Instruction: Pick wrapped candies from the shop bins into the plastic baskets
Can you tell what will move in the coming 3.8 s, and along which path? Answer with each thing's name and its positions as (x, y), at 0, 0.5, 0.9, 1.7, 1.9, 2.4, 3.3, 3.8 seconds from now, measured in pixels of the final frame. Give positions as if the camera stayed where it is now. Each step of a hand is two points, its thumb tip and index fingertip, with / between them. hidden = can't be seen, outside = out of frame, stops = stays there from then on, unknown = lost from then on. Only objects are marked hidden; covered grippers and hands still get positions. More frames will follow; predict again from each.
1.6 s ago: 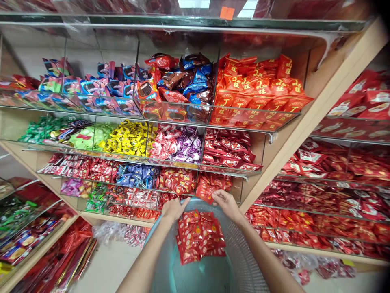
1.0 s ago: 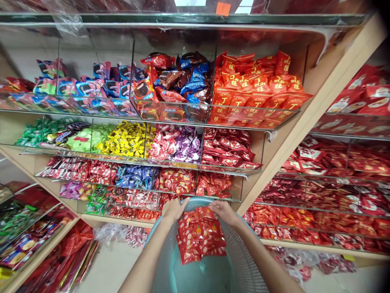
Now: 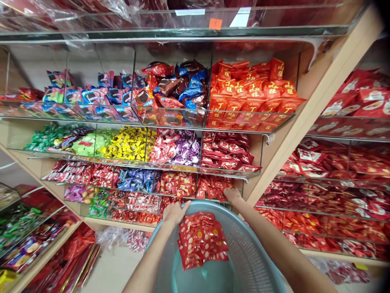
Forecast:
red patterned candy packet: hidden hidden (221, 196) (202, 225) (202, 224) (198, 225) hidden hidden

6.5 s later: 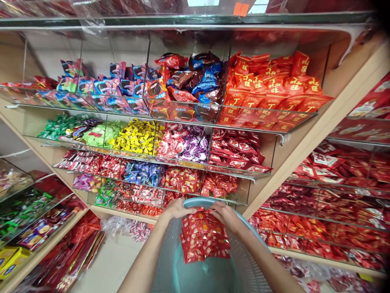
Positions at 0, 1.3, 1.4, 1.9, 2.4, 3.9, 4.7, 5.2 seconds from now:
red patterned candy packet: hidden hidden hidden hidden hidden (225, 229) (219, 225) (206, 221)
left hand: (196, 211)/(188, 207) (196, 214)/(187, 206) (195, 214)/(186, 206) (197, 214)/(187, 205) (195, 213)/(186, 207) (196, 212)/(186, 206) (197, 212)/(187, 205) (194, 203)/(188, 206)
right hand: (211, 211)/(209, 212) (213, 206)/(211, 210) (211, 210)/(210, 214) (214, 193)/(212, 192) (209, 189)/(209, 176) (222, 226)/(218, 223) (221, 231)/(218, 219) (205, 233)/(201, 217)

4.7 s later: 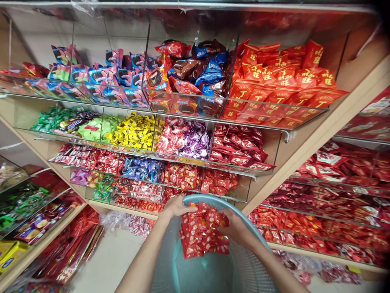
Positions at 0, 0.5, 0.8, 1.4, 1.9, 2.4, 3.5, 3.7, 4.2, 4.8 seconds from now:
red patterned candy packet: (218, 221) (206, 218) (200, 215) (198, 213) (198, 215) (199, 215) (198, 214) hidden hidden hidden
left hand: (197, 209)/(186, 202) (194, 200)/(187, 203) (193, 200)/(186, 202) (193, 223)/(189, 193) (193, 233)/(189, 193) (195, 231)/(190, 193) (197, 228)/(189, 193) (197, 208)/(187, 191) (195, 198)/(185, 196) (195, 199)/(186, 198)
right hand: (220, 227)/(217, 215) (205, 230)/(201, 213) (199, 234)/(196, 219) (201, 228)/(200, 217) (203, 227)/(202, 216) (205, 228)/(202, 209) (203, 229)/(199, 209) (205, 221)/(203, 203) (226, 193)/(217, 185) (218, 194)/(210, 184)

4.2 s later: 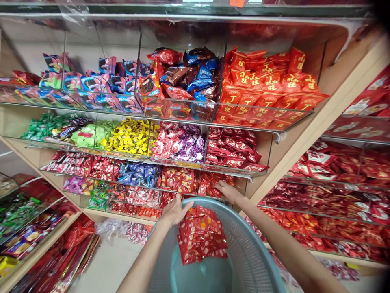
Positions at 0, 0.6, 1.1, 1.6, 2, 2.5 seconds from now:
red patterned candy packet: hidden hidden hidden (210, 190) (208, 205) (207, 209)
right hand: (223, 196)/(214, 188) (216, 196)/(207, 187) (212, 197)/(206, 186) (210, 196)/(210, 191) (209, 213)/(205, 204) (207, 218)/(204, 206)

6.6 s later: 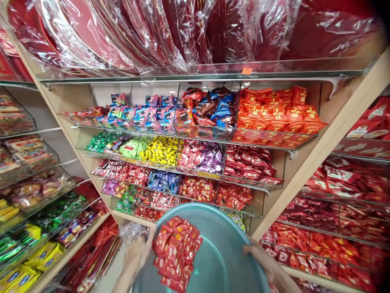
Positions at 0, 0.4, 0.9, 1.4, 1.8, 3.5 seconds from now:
teal plastic basket: (200, 257) (183, 249) (187, 251) (190, 247) stops
left hand: (154, 229)/(150, 246) (140, 222)/(138, 236) (144, 224)/(141, 237) (146, 223)/(143, 236) (146, 222)/(142, 235) (177, 198)/(169, 204)
right hand: (246, 255)/(233, 238) (224, 250)/(216, 232) (228, 248)/(220, 232) (230, 243)/(221, 230) (232, 243)/(222, 228) (204, 191)/(206, 191)

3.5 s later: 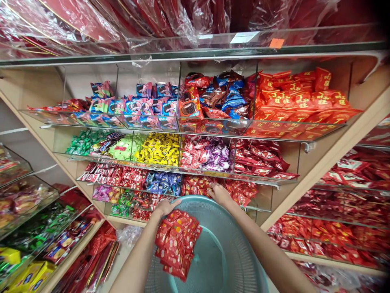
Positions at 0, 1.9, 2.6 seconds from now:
dark red candy packet with gold emblem: hidden (200, 219) (207, 238)
right hand: (209, 190)/(210, 190) (201, 220)/(200, 216) (208, 248)/(206, 229)

